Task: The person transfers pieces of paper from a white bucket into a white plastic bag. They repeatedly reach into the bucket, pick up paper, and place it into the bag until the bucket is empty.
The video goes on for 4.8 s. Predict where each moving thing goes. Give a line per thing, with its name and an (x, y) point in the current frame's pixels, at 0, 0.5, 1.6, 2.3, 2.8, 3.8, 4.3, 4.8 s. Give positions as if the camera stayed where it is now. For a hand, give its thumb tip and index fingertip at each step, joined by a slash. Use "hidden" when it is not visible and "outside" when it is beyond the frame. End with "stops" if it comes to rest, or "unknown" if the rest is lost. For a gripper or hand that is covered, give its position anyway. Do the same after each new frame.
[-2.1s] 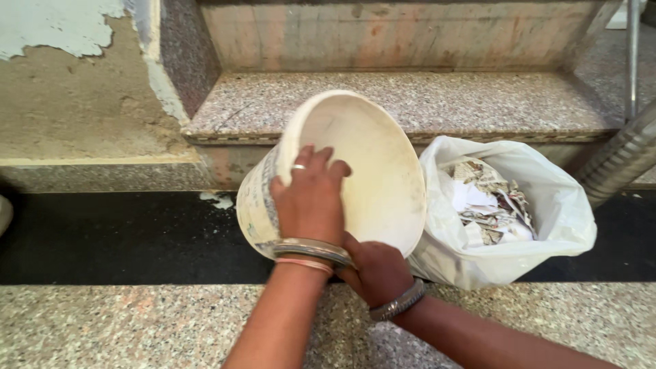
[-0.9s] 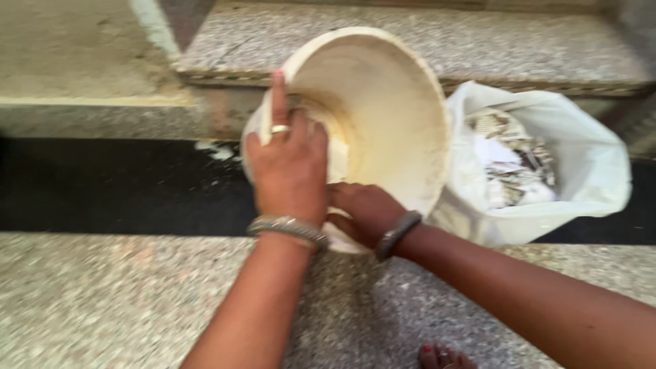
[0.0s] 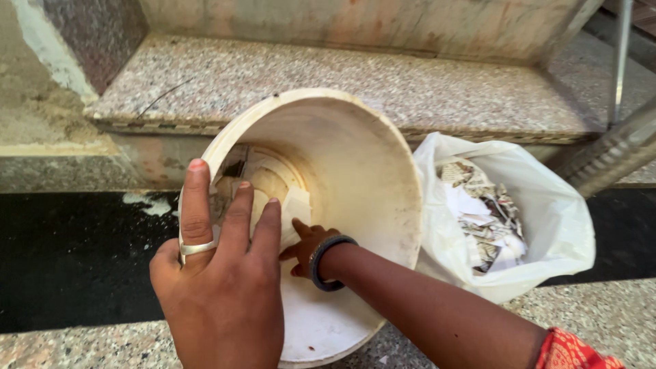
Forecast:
white plastic bucket: (305, 225) (293, 221) (309, 229) (316, 233) (315, 242) (317, 222) (318, 234) (292, 223)
left hand: (264, 234)/(271, 209) (272, 235)/(274, 212) (259, 235)/(262, 205) (273, 257)/(263, 202) (280, 262)/(265, 188) (291, 255)/(276, 195) (293, 270)/(277, 208) (286, 276)/(296, 220)
right hand: (292, 276)/(277, 257) (260, 243)/(263, 229) (292, 262)/(294, 262) (338, 248)/(317, 251) (388, 228)/(367, 223) (447, 229)/(436, 214) (429, 226)/(413, 212) (368, 309)/(333, 281)

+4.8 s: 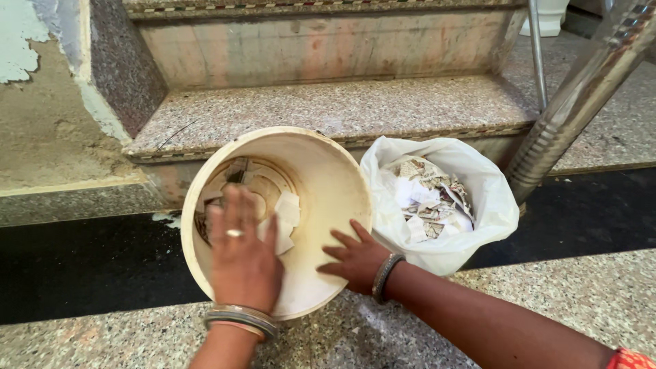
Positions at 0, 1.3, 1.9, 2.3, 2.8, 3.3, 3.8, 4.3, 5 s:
white plastic bucket: (277, 220) (242, 224) (262, 225) (261, 223) (261, 221) (252, 217) (266, 202) (270, 204) (289, 211)
large white paper piece: (279, 238) (279, 238) (279, 238) (281, 240) (293, 243) (298, 236) (347, 196) (442, 197) (420, 209)
left hand: (263, 252)/(270, 211) (274, 270)/(283, 256) (277, 267)/(275, 247) (270, 265)/(272, 256) (266, 253)/(275, 237) (269, 238)/(278, 232) (306, 201)/(312, 190) (401, 186)/(411, 192) (408, 236)/(394, 229)
right hand: (344, 288)/(313, 265) (335, 306)/(299, 263) (336, 308)/(303, 274) (334, 304)/(309, 278) (332, 304)/(311, 282) (323, 305)/(313, 290) (317, 281)/(292, 277) (321, 274)/(305, 256) (334, 285)/(315, 264)

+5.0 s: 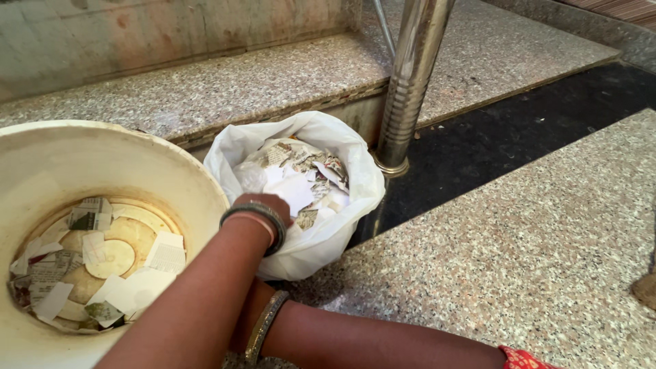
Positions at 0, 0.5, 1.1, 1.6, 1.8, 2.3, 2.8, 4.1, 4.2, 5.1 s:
white plastic bucket: (97, 251) (92, 245) (88, 252) (100, 243) (96, 252) (102, 264) (124, 265) (119, 269) (116, 269) (105, 270)
folded white paper piece: (144, 289) (144, 289) (144, 289) (144, 289) (144, 289) (144, 289) hidden (184, 304) (166, 303) (173, 239)
left hand: (290, 223)/(277, 219) (253, 203)/(290, 189) (266, 195)/(297, 186) (116, 182)/(145, 146) (70, 177)/(85, 155) (57, 180)/(72, 154) (85, 204)/(84, 165) (72, 200)/(59, 177) (70, 196)/(56, 171) (77, 194)/(68, 164)
right hand: (189, 320)/(160, 302) (194, 322)/(176, 323) (193, 324)/(169, 331) (220, 332)/(195, 314) (203, 349)/(192, 321) (199, 294)/(173, 274) (177, 296)/(170, 271) (197, 296)/(199, 296) (189, 291)/(189, 292) (195, 241)/(206, 238)

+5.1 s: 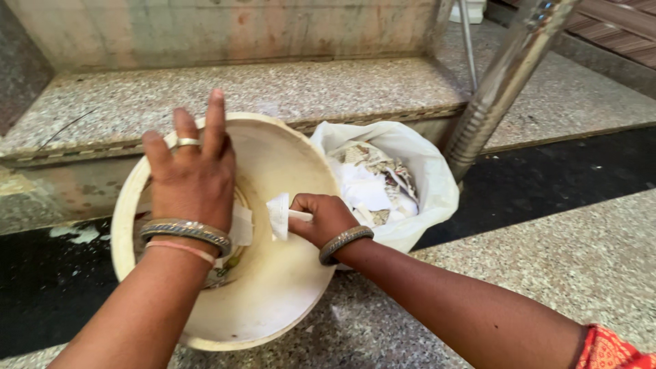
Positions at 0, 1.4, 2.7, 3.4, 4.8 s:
white plastic bucket: (226, 232) (213, 222) (222, 226) (226, 234) (238, 231)
folded white paper piece: (281, 216) (367, 172) (357, 184) stops
left hand: (218, 163)/(214, 136) (207, 164)/(205, 139) (214, 162)/(209, 137) (215, 174)/(210, 141) (217, 175)/(206, 155)
right hand: (288, 222)/(295, 222) (385, 182)/(370, 167) (353, 203)/(351, 192) (269, 255)/(255, 239) (235, 240)/(244, 227)

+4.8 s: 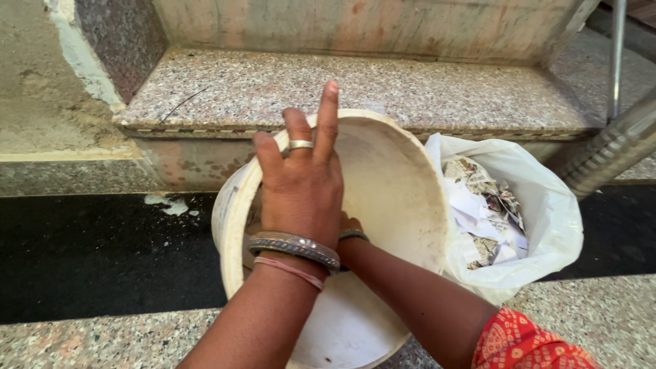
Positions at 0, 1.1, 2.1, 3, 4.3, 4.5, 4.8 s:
white plastic bucket: (330, 238) (318, 234) (308, 219) (309, 221) (325, 233) (325, 236) (328, 238)
rectangular white paper slip: hidden (358, 234) (479, 163) hidden hidden hidden hidden
left hand: (317, 174)/(308, 150) (319, 166)/(315, 140) (314, 153)/(306, 138) (305, 156)/(300, 135) (327, 149)/(319, 137) (319, 164)/(314, 148) (327, 166)/(325, 142)
right hand: (303, 235)/(311, 222) (361, 228)/(346, 206) (480, 178)/(469, 157) (437, 222)/(435, 192) (380, 236)/(368, 222) (333, 281)/(311, 254) (285, 271)/(276, 253)

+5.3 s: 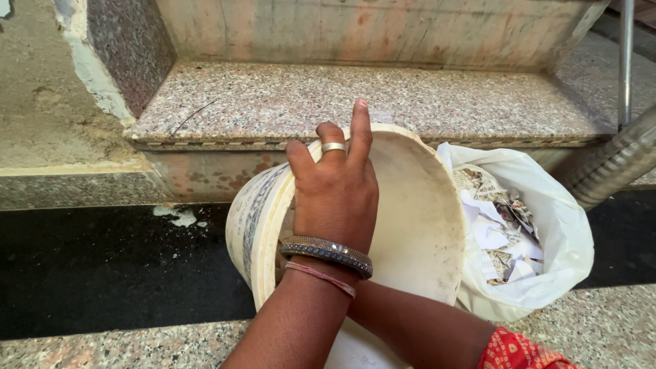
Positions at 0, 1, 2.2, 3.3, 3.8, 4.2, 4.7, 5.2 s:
white plastic bucket: (346, 246) (347, 240) (340, 246) (324, 237) (339, 245) (341, 240) (363, 254) (362, 250)
left hand: (350, 174)/(347, 141) (351, 169)/(346, 138) (329, 160)/(322, 146) (313, 166)/(310, 163) (331, 164)/(325, 154) (324, 165)/(331, 149) (361, 163)/(353, 158) (343, 163)/(341, 153)
right hand: (265, 265)/(262, 248) (262, 265)/(263, 257) (438, 241)/(436, 231) (479, 243)/(460, 208) (482, 233)/(471, 211) (404, 253)/(391, 251) (299, 272)/(288, 264) (267, 253)/(266, 246)

